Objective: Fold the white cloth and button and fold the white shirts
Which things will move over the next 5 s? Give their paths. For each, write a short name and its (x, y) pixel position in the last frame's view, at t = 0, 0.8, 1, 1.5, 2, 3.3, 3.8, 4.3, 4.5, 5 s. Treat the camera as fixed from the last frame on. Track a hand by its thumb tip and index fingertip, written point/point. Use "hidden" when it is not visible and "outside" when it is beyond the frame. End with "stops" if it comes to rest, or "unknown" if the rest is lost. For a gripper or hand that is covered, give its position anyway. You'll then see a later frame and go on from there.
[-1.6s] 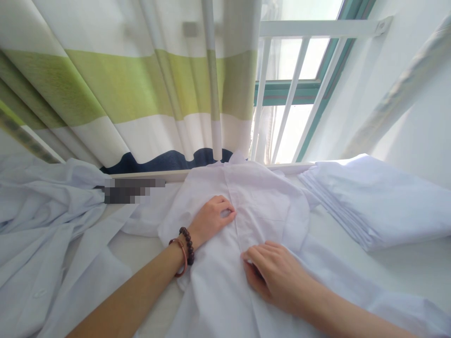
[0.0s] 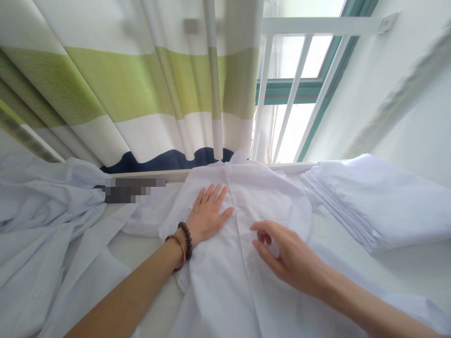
white button-up shirt: (241, 242) (239, 235) (240, 230) (243, 223) (242, 236) (243, 242) (242, 241) (243, 231) (248, 227) (241, 218)
left hand: (232, 208)/(229, 189) (221, 188)/(221, 179) (206, 172)/(208, 166) (207, 152)/(211, 143) (230, 207)/(226, 190) (227, 204)/(227, 191) (229, 218)/(225, 205) (200, 175)/(203, 177) (204, 171)/(203, 165) (199, 148)/(198, 151)
right hand: (258, 241)/(250, 232) (254, 185)/(255, 175) (263, 171)/(264, 162) (262, 157)/(263, 147) (250, 226)/(250, 205) (255, 224)/(251, 205) (263, 206)/(261, 199) (277, 175)/(271, 177) (275, 161)/(273, 162) (273, 153)/(272, 153)

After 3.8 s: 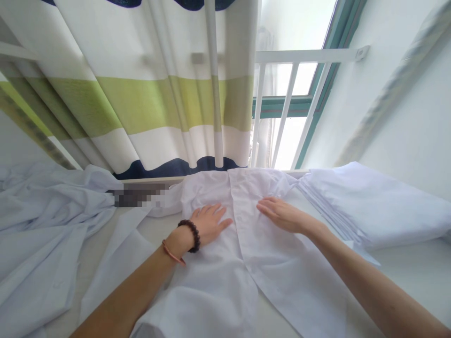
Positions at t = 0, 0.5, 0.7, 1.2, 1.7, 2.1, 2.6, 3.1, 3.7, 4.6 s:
white button-up shirt: (240, 241) (242, 233) (246, 229) (239, 221) (243, 225) (241, 224) (236, 208) (234, 212) (234, 221) (225, 216)
left hand: (228, 219)/(225, 208) (202, 181)/(205, 184) (206, 178)/(205, 172) (202, 158)/(201, 160) (226, 224)/(227, 207) (224, 232)/(226, 209) (220, 215)/(216, 221) (216, 222)/(211, 229) (202, 265)/(208, 243) (172, 210)/(175, 193)
right hand: (258, 208)/(257, 203) (272, 181)/(267, 183) (270, 169)/(268, 170) (268, 162)/(267, 161) (254, 234)/(251, 214) (258, 239)/(251, 216) (269, 235)/(266, 234) (251, 237)/(248, 239) (249, 251)/(243, 251) (261, 223)/(263, 232)

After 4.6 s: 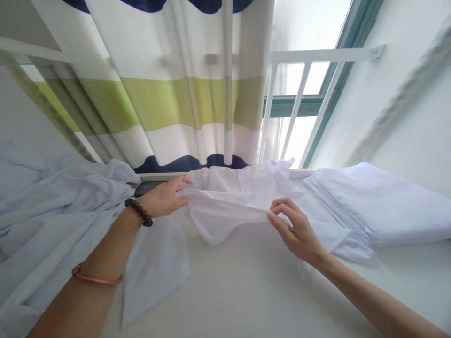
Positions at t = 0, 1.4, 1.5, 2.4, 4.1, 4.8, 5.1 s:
white button-up shirt: (238, 207) (243, 215) (243, 217) (246, 210) (248, 218) (253, 220) (252, 223)
left hand: (189, 200)/(191, 184) (178, 199)/(191, 228) (206, 217)/(203, 242) (252, 252)/(255, 255) (249, 239)/(253, 245) (240, 274)/(249, 288) (261, 251)/(281, 248)
right hand: (272, 214)/(274, 221) (296, 249)/(290, 243) (287, 259)/(273, 238) (296, 211)/(299, 217) (313, 225)/(328, 227) (320, 202)/(327, 207) (329, 229)/(329, 222)

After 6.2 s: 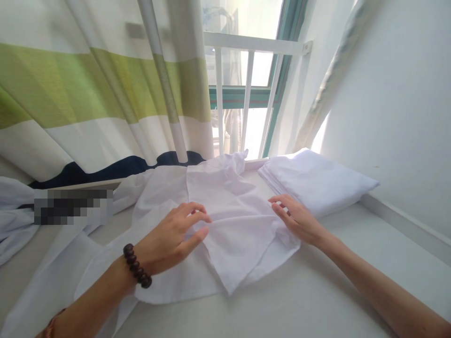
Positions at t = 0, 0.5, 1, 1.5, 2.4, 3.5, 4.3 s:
white button-up shirt: (201, 221) (201, 211) (201, 212) (202, 211) (207, 217) (207, 218) (202, 228)
left hand: (207, 226)/(211, 221) (212, 203)/(211, 192) (209, 210)/(212, 196) (219, 239)/(229, 244) (201, 232)/(207, 244) (196, 236)/(206, 247) (188, 232)/(192, 221)
right hand: (271, 207)/(266, 204) (243, 196)/(242, 186) (267, 217)/(260, 201) (294, 217)/(276, 207) (310, 236)/(305, 238) (307, 247)/(306, 243) (266, 263)/(275, 262)

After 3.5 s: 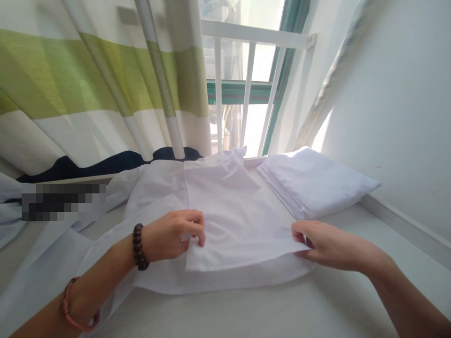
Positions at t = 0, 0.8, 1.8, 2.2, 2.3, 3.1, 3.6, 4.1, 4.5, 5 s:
white button-up shirt: (201, 218) (195, 228) (186, 231) (189, 235) (189, 235) (186, 239) (185, 241) (181, 244) stops
left hand: (188, 236)/(199, 247) (180, 232)/(186, 220) (165, 232)/(160, 236) (176, 320)/(189, 283) (186, 292)/(189, 275) (183, 261)/(189, 260) (185, 273)/(178, 269) (183, 274)/(188, 266) (181, 244)/(178, 247) (184, 254)/(185, 257)
right hand: (305, 249)/(304, 245) (261, 266)/(271, 265) (256, 278)/(241, 261) (255, 276)/(241, 260) (255, 276)/(241, 260) (221, 318)/(211, 294) (235, 293)/(240, 306) (244, 277)/(251, 293) (230, 318)/(231, 337) (229, 303)/(220, 311)

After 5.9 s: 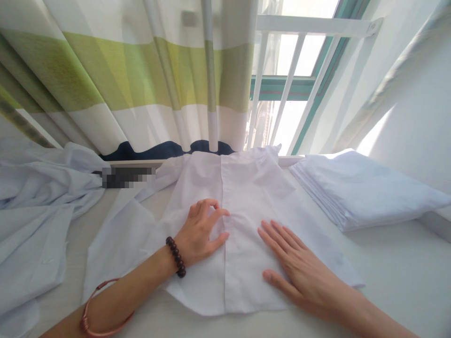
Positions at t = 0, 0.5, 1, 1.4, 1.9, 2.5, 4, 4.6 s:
white button-up shirt: (227, 225) (227, 211) (225, 193) (223, 189) (218, 193) (226, 191) (225, 198) (226, 196)
left hand: (225, 231)/(229, 216) (231, 218)/(228, 196) (238, 192)/(232, 176) (230, 186)/(230, 171) (202, 191)/(189, 176) (200, 181)/(206, 170) (212, 223)/(220, 195) (212, 241)/(222, 228)
right hand: (268, 273)/(258, 232) (259, 235)/(254, 210) (249, 207)/(250, 190) (247, 195)/(248, 181) (250, 196)/(248, 183) (242, 205)/(241, 189) (258, 225)/(253, 209) (256, 225)/(260, 231)

